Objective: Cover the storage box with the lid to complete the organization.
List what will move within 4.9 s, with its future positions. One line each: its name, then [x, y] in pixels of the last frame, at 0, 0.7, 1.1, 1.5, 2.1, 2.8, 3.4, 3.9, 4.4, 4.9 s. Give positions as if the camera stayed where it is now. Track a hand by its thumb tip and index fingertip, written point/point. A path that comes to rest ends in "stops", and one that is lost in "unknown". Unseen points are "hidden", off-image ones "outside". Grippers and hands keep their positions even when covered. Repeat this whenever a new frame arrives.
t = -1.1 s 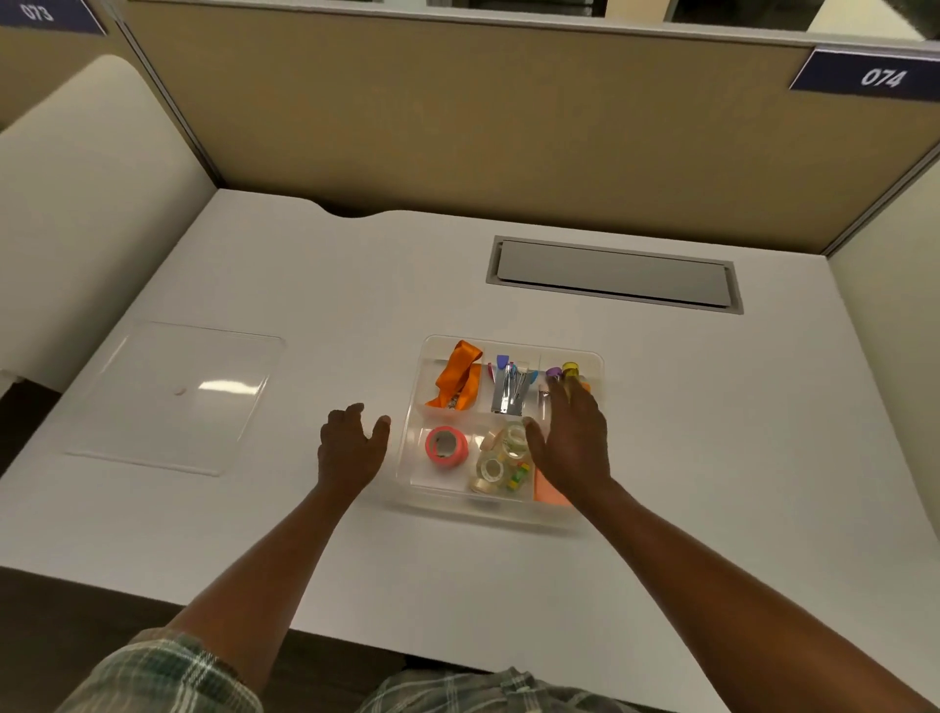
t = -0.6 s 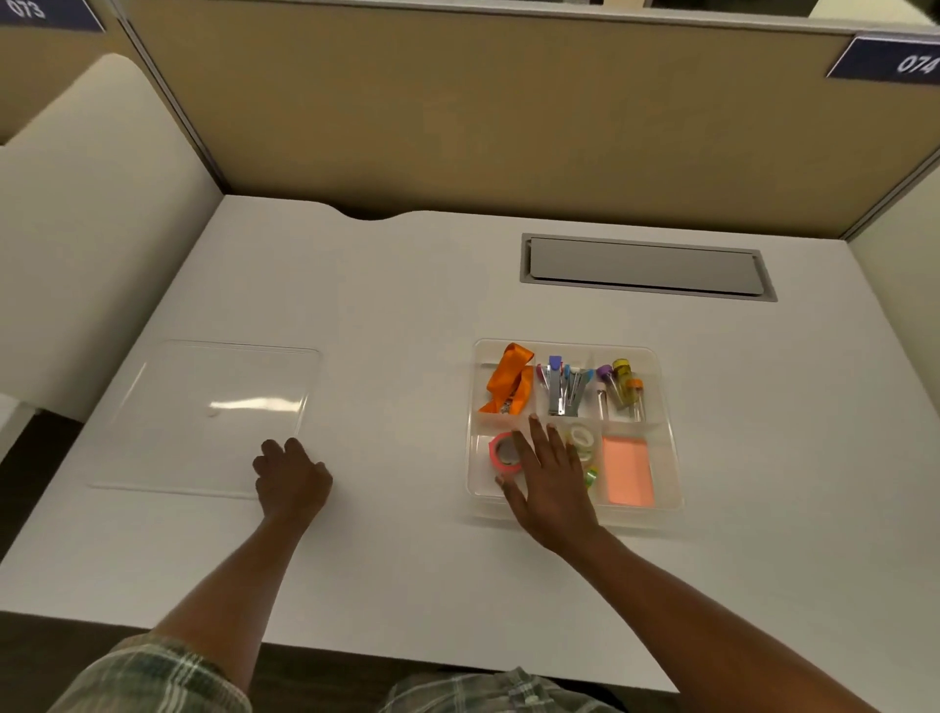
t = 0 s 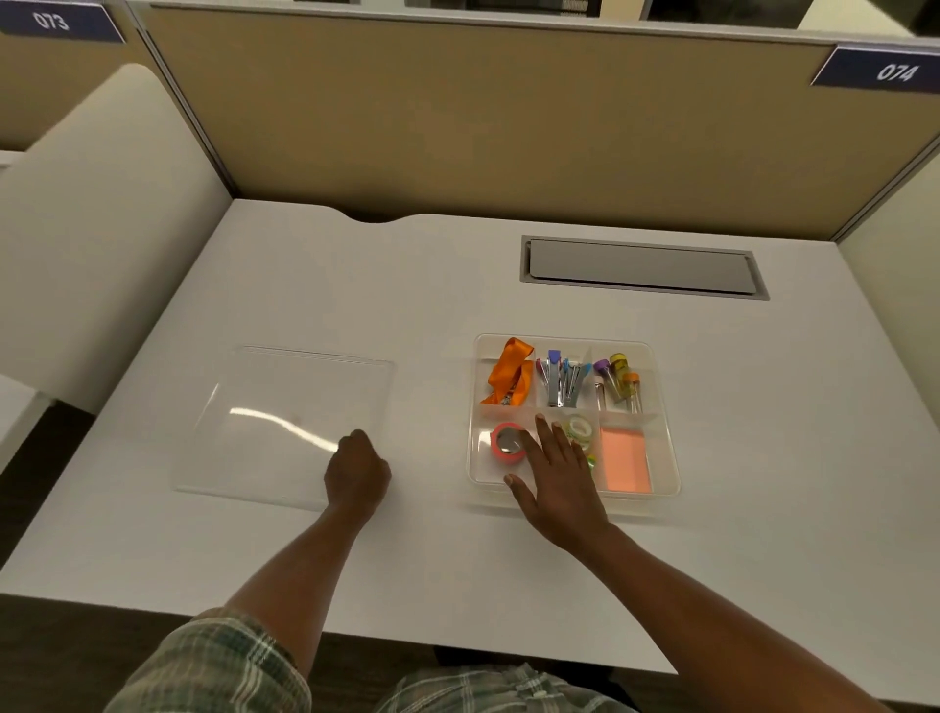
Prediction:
clear plastic lid: [286, 426] [568, 195] [620, 329] [594, 409] [586, 401] [580, 390] [596, 390] [597, 399] stops
left hand: [366, 463]/[362, 453] [505, 299]/[489, 296] [506, 348]/[498, 317] [472, 436]/[468, 406] [479, 380]/[469, 379] [485, 328]/[482, 349] [547, 426]/[496, 389] [550, 440]/[497, 396] [562, 451]/[516, 406] [543, 401]/[507, 359]
right hand: [509, 474]/[521, 427] [570, 337]/[595, 311] [685, 341]/[693, 340] [666, 426]/[671, 414] [669, 386]/[659, 390] [641, 339]/[638, 354] [624, 422]/[666, 394] [619, 437]/[667, 405] [601, 457]/[641, 414] [608, 403]/[632, 363]

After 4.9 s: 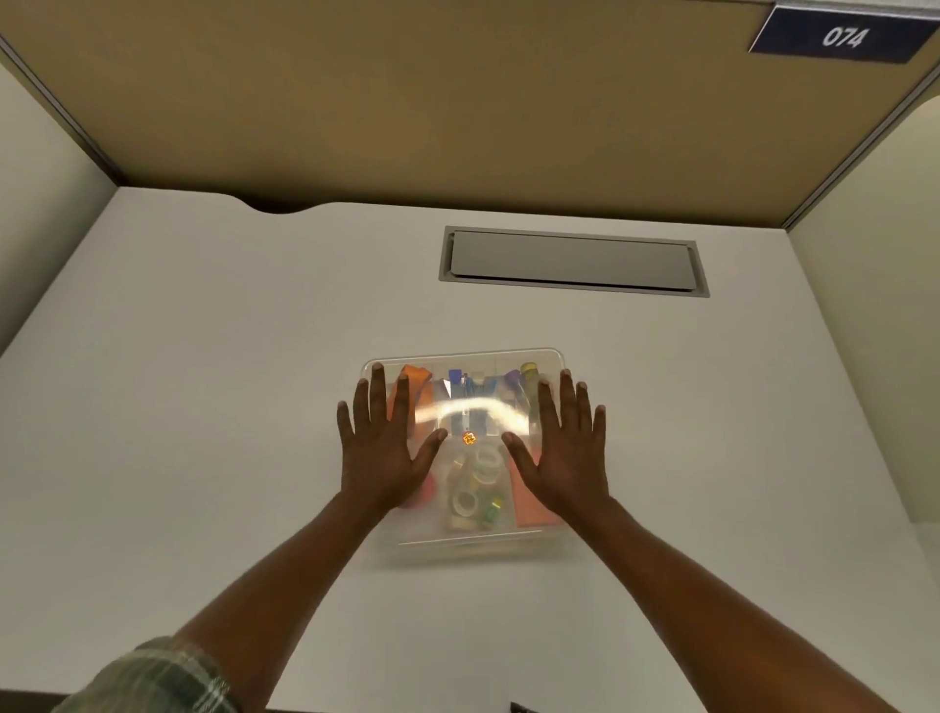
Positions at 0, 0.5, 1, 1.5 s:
clear plastic lid: [468, 441] [468, 441] [466, 443] [323, 434]
clear compartment storage box with stationery: [468, 454] [468, 454] [467, 458] [334, 448]
left hand: [439, 427]/[402, 378] [444, 402]/[409, 347] [468, 477]/[421, 423] [320, 472]/[276, 421]
right hand: [510, 429]/[542, 380] [500, 394]/[521, 347] [548, 432]/[580, 399] [402, 422]/[448, 382]

